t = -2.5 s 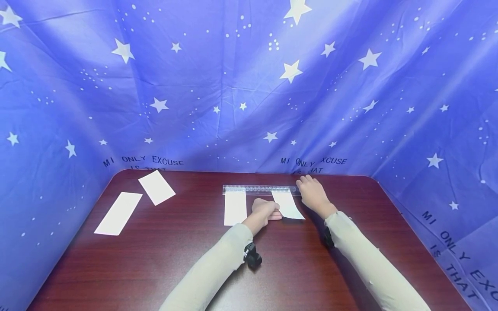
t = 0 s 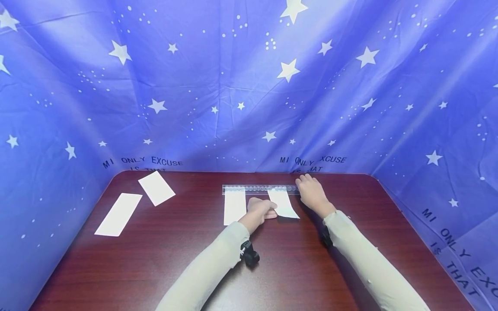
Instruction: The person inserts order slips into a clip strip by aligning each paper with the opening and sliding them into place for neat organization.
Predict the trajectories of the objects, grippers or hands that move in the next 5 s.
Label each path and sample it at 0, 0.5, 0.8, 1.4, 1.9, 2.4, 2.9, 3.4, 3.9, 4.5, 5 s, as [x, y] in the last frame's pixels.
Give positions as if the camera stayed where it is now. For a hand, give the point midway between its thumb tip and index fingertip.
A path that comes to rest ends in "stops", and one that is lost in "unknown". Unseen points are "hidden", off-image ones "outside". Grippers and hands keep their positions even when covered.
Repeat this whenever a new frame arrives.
white paper slip: [282, 204] [281, 204] [281, 204] [279, 205] [275, 206] [272, 207] [269, 207] [269, 207] [266, 205] stops
left hand: [280, 206] [278, 204] [277, 206] [275, 208] [272, 208] [268, 209] [264, 211] [264, 211] [260, 211] stops

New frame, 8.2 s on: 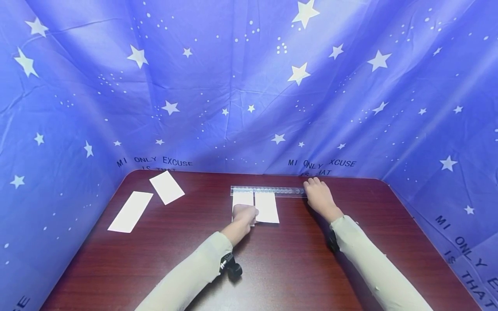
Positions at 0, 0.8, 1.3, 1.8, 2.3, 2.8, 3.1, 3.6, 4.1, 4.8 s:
left hand: [261, 213] [260, 214] [260, 214] [259, 209] [245, 189] [191, 170] [156, 175] [136, 195] [132, 208] [130, 208]

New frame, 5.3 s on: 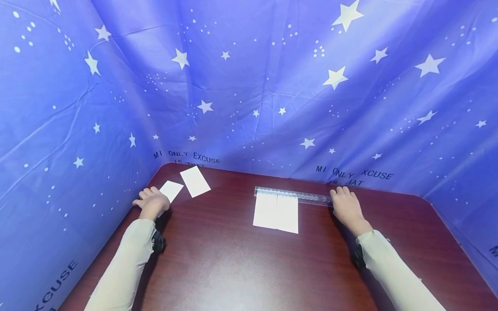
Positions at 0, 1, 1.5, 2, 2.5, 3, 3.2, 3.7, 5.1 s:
white paper slip: [163, 198] [164, 198] [165, 198] [166, 197] [165, 197] [165, 197] [165, 196] [165, 196] [203, 187]
left hand: [162, 199] [161, 195] [161, 193] [162, 192] [162, 191] [161, 191] [161, 191] [163, 194] [199, 188]

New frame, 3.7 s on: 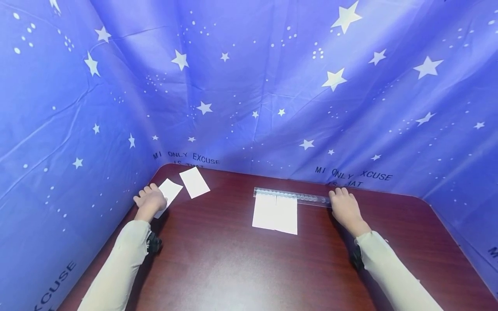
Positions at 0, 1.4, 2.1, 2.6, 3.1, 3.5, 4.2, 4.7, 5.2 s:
white paper slip: [164, 197] [202, 188] [265, 206] [296, 221] [308, 224] [316, 225] [335, 226] [337, 225] [342, 223]
left hand: [162, 194] [198, 189] [262, 204] [294, 220] [304, 225] [311, 226] [333, 227] [336, 226] [338, 224]

